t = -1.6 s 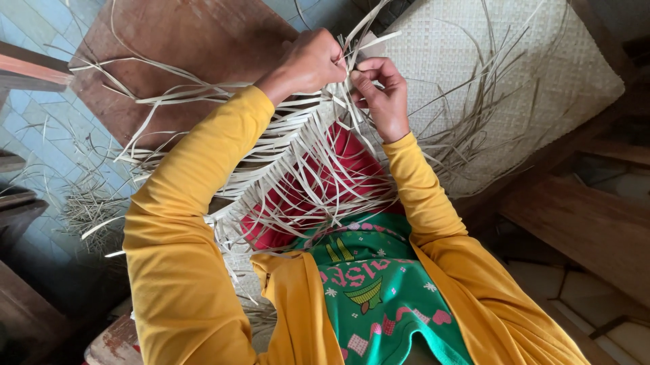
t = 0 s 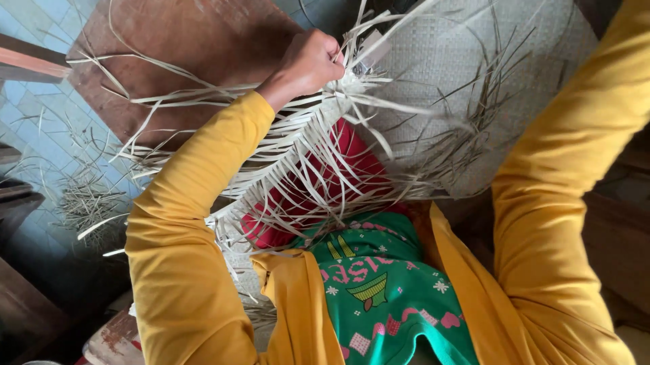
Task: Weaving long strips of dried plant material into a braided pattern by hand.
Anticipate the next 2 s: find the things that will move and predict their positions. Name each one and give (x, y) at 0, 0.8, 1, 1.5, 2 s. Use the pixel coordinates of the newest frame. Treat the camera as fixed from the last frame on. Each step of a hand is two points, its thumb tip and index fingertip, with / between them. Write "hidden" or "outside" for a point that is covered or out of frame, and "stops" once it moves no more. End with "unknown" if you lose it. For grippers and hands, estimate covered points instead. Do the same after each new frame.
left hand: (336, 71)/(336, 74) (341, 65)/(335, 64) (344, 46)/(334, 49) (339, 72)/(332, 69) (352, 56)/(327, 53)

